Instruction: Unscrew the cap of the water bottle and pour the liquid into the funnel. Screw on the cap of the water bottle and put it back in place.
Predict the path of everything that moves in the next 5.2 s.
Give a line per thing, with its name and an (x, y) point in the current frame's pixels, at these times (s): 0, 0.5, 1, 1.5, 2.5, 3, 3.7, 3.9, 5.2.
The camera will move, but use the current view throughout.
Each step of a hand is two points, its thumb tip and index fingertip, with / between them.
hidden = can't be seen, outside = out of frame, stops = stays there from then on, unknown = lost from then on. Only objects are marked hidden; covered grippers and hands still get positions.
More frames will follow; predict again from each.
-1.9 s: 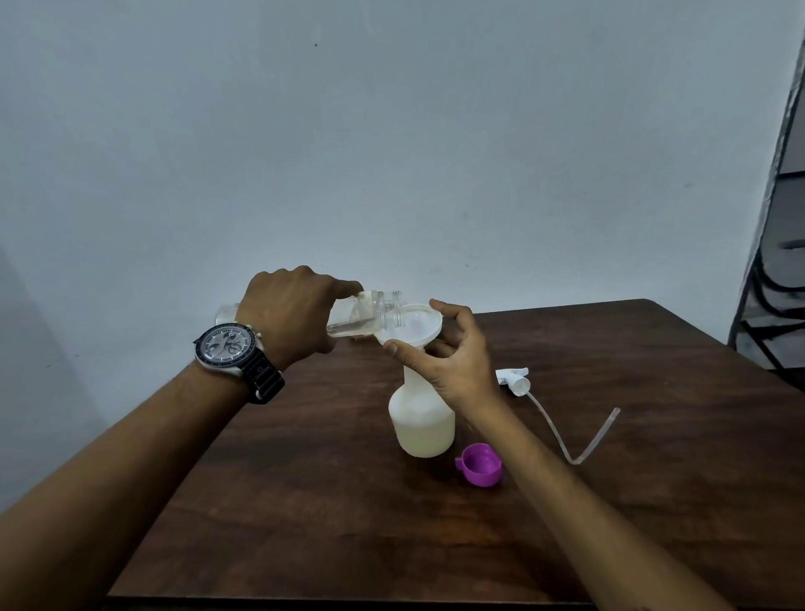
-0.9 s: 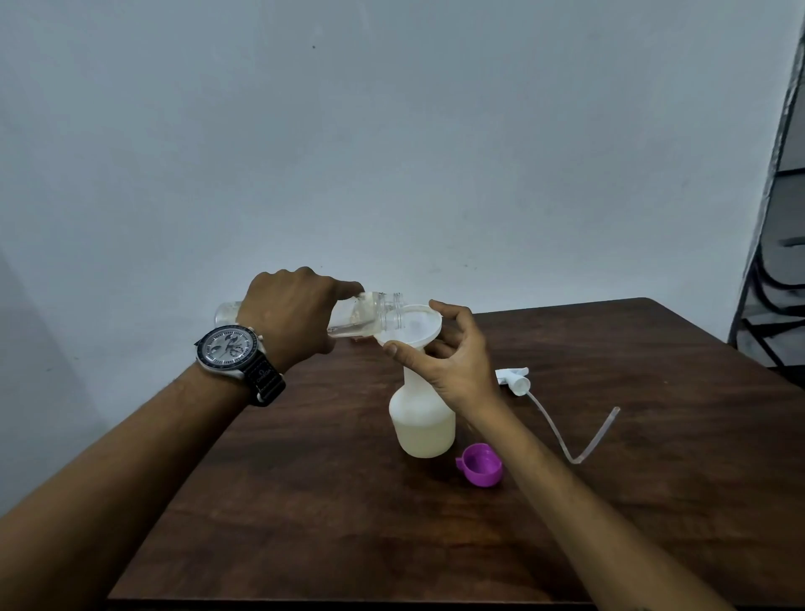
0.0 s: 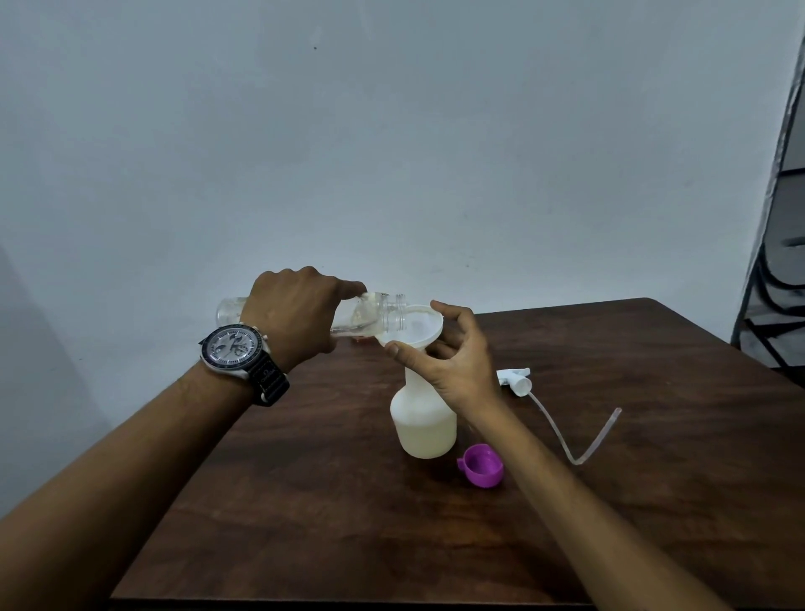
clear plastic water bottle: (345, 315) (346, 315) (351, 314) (359, 311) (357, 207) (352, 209) (365, 291) (355, 293) (412, 426)
purple bottle cap: (482, 466) (482, 466) (482, 466) (482, 466) (482, 466) (482, 466) (482, 466) (482, 466) (441, 362)
white plastic funnel: (415, 330) (415, 331) (415, 331) (415, 332) (413, 330) (413, 332) (412, 331) (412, 329) (384, 333)
left hand: (333, 318)/(369, 269) (329, 316)/(369, 273) (329, 307)/(377, 274) (329, 299)/(377, 280) (374, 261)/(418, 253) (372, 266)/(411, 254) (353, 303)/(380, 257) (357, 317)/(362, 262) (442, 441)/(413, 403)
right hand: (389, 350)/(427, 306) (388, 351)/(426, 307) (386, 352)/(426, 306) (389, 355)/(427, 310) (388, 349)/(428, 304) (389, 350)/(427, 305) (393, 359)/(431, 304) (393, 361)/(435, 302) (433, 396)/(449, 322)

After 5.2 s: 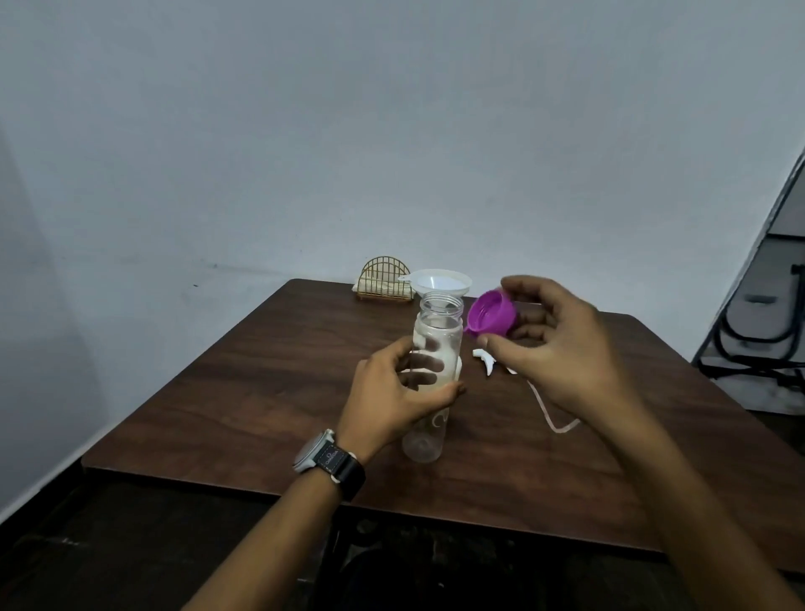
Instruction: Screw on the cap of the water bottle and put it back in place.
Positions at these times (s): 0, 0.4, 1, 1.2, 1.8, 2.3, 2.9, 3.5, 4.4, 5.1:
clear plastic water bottle: (435, 372) (449, 370) (456, 371) (455, 371) (467, 367) (462, 369) (464, 370) (475, 377) (569, 295) (514, 263)
purple bottle cap: (491, 314) (462, 299) (465, 306) (461, 299) (469, 307) (467, 308) (470, 305) (477, 313) (601, 218) (528, 224)
left hand: (462, 388)/(438, 352) (478, 386)/(456, 355) (482, 387)/(461, 352) (481, 387)/(459, 355) (487, 387)/(469, 347) (487, 385)/(464, 354) (488, 388)/(471, 353) (472, 403)/(482, 376) (384, 295)/(373, 313) (402, 354)/(399, 341)
right hand: (478, 341)/(498, 283) (473, 314)/(440, 276) (458, 290)/(439, 277) (445, 300)/(446, 292) (449, 263)/(466, 286) (474, 228)/(481, 288) (453, 320)/(435, 279) (450, 330)/(443, 302) (555, 254)/(573, 201) (506, 245)/(527, 214)

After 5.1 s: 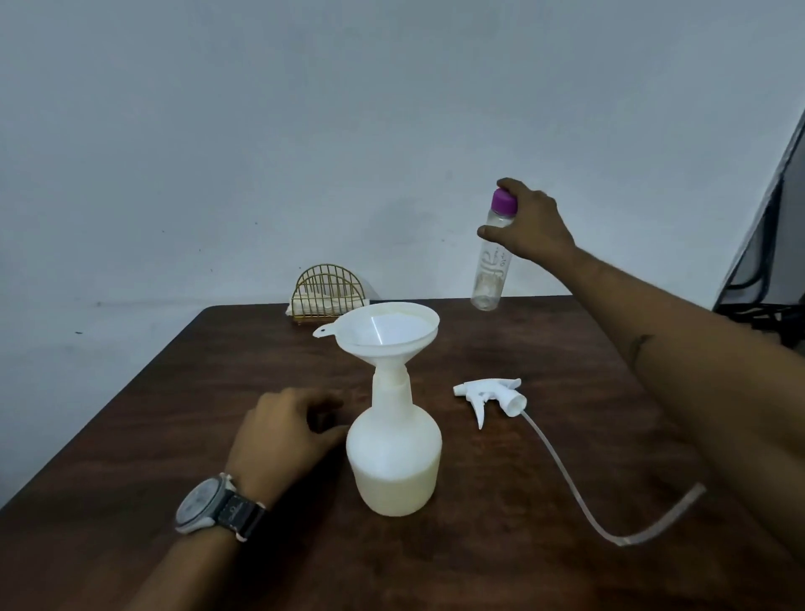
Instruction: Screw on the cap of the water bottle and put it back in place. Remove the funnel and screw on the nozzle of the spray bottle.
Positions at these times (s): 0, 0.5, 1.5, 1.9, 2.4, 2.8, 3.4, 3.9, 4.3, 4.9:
white plastic funnel: (386, 334) (386, 334) (386, 334) (368, 333) (392, 294) (417, 312) (471, 289) (581, 281) (544, 303) (535, 312)
translucent white spray bottle: (394, 454) (394, 454) (394, 454) (395, 490) (396, 494) (396, 494) (400, 485) (425, 435) (442, 394) (442, 393)
left hand: (352, 421)/(347, 398) (356, 417)/(347, 395) (339, 397)/(332, 387) (378, 487)/(378, 396) (428, 491)/(393, 401) (428, 492)/(394, 400) (428, 494)/(391, 393) (428, 471)/(401, 380) (435, 461)/(415, 380) (434, 464)/(416, 381)
right hand: (479, 234)/(500, 186) (473, 246)/(500, 202) (380, 308)/(387, 242) (351, 358)/(363, 261) (363, 310)/(375, 212) (397, 334)/(398, 244) (457, 294)/(441, 209) (555, 294)/(596, 277) (521, 313)/(561, 303) (523, 314)/(563, 301)

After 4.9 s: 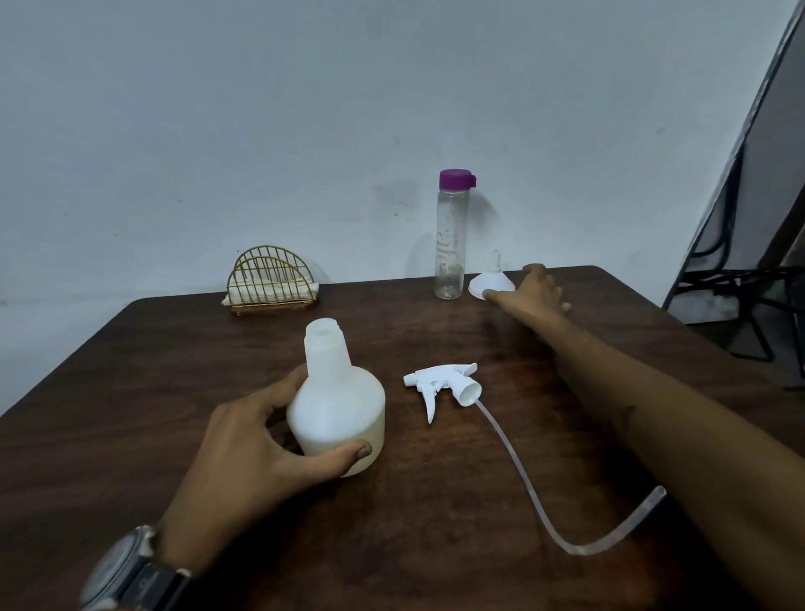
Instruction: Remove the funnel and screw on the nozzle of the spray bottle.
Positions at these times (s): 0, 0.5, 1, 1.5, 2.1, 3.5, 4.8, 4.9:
white spray nozzle with tube: (444, 380) (444, 380) (440, 349) outside outside (275, 326) stops
translucent white spray bottle: (337, 407) (332, 433) (332, 463) stops
left hand: (366, 475)/(342, 380) (360, 492)/(334, 398) (349, 538)/(317, 410) (348, 543)/(313, 409) (347, 539)/(317, 416) stops
right hand: (483, 292)/(525, 277) (448, 368)/(463, 341) (454, 363)/(461, 353) outside (456, 44)/(495, 12) (286, 382)/(300, 336) (293, 397)/(304, 295) (300, 392)/(301, 297)

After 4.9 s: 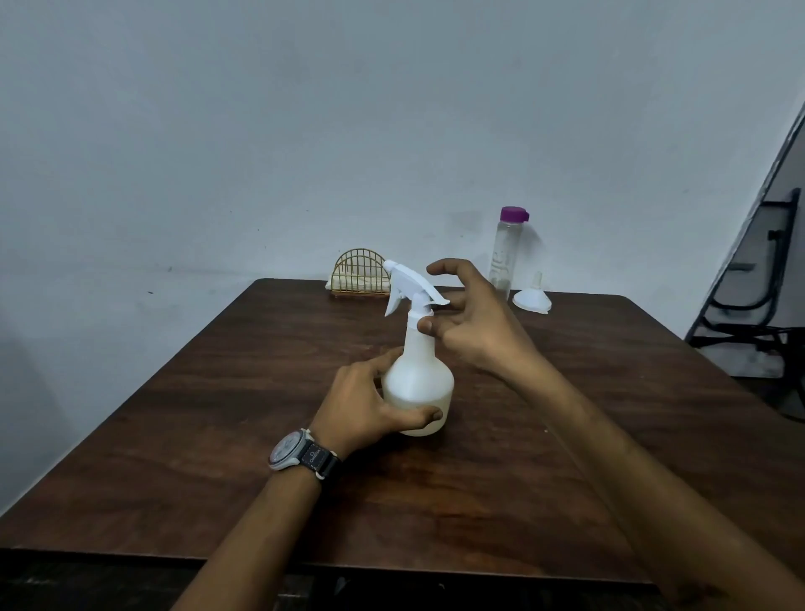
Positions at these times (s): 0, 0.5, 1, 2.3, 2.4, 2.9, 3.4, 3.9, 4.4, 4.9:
white spray nozzle with tube: (414, 287) (417, 285) (414, 286) (423, 295) (421, 294) (435, 295) (425, 306) (412, 301) (427, 295) (429, 307)
left hand: (436, 410)/(418, 347) (437, 410)/(419, 345) (437, 410)/(417, 344) (440, 332)/(393, 281) (439, 321)/(402, 278) (437, 318)/(371, 271) (434, 323)/(380, 272) (438, 326)/(386, 286) (445, 325)/(390, 290) (435, 334)/(392, 299)
right hand: (419, 324)/(429, 270) (418, 325)/(430, 267) (413, 326)/(451, 244) (432, 291)/(405, 276) (431, 290)/(405, 276) (435, 249)/(432, 276) (431, 286)/(403, 279) (406, 296)/(400, 284) (467, 283)/(413, 278) (456, 266)/(415, 254)

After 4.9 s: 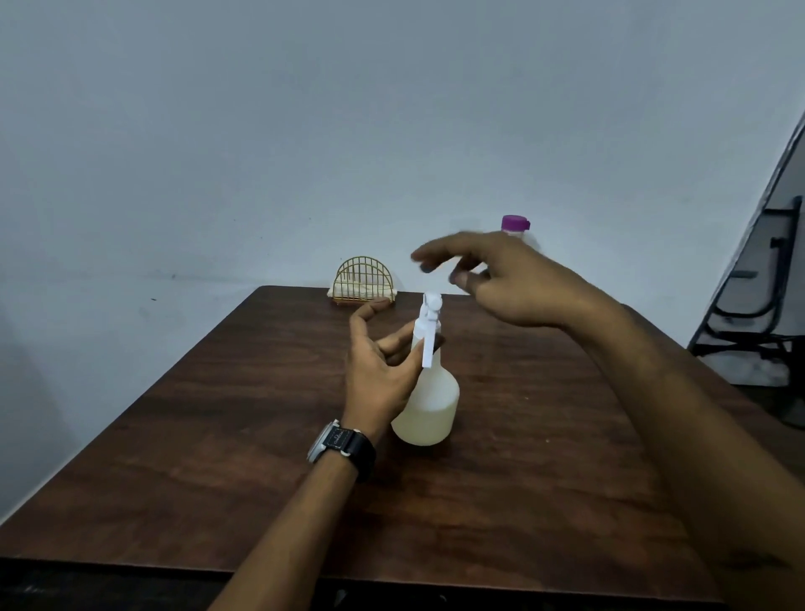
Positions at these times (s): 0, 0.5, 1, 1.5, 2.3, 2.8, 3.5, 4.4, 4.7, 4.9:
white spray nozzle with tube: (429, 316) (418, 296) (441, 304) (411, 299) (422, 296) (429, 299) stops
left hand: (435, 343)/(393, 308) (442, 338)/(389, 306) (443, 339)/(393, 305) (443, 341)/(392, 305) (437, 362)/(386, 324) (443, 398)/(393, 355) (472, 411)/(394, 340) (474, 413)/(393, 358) (462, 426)/(393, 344) (448, 432)/(393, 340)
right hand: (456, 275)/(416, 264) (434, 294)/(416, 252) (417, 291)/(452, 300) (412, 295)/(411, 280) (391, 341)/(433, 266) (393, 339)/(436, 289) (429, 329)/(423, 324) (407, 328)/(424, 330) (424, 324)/(408, 329) (419, 334)/(424, 327)

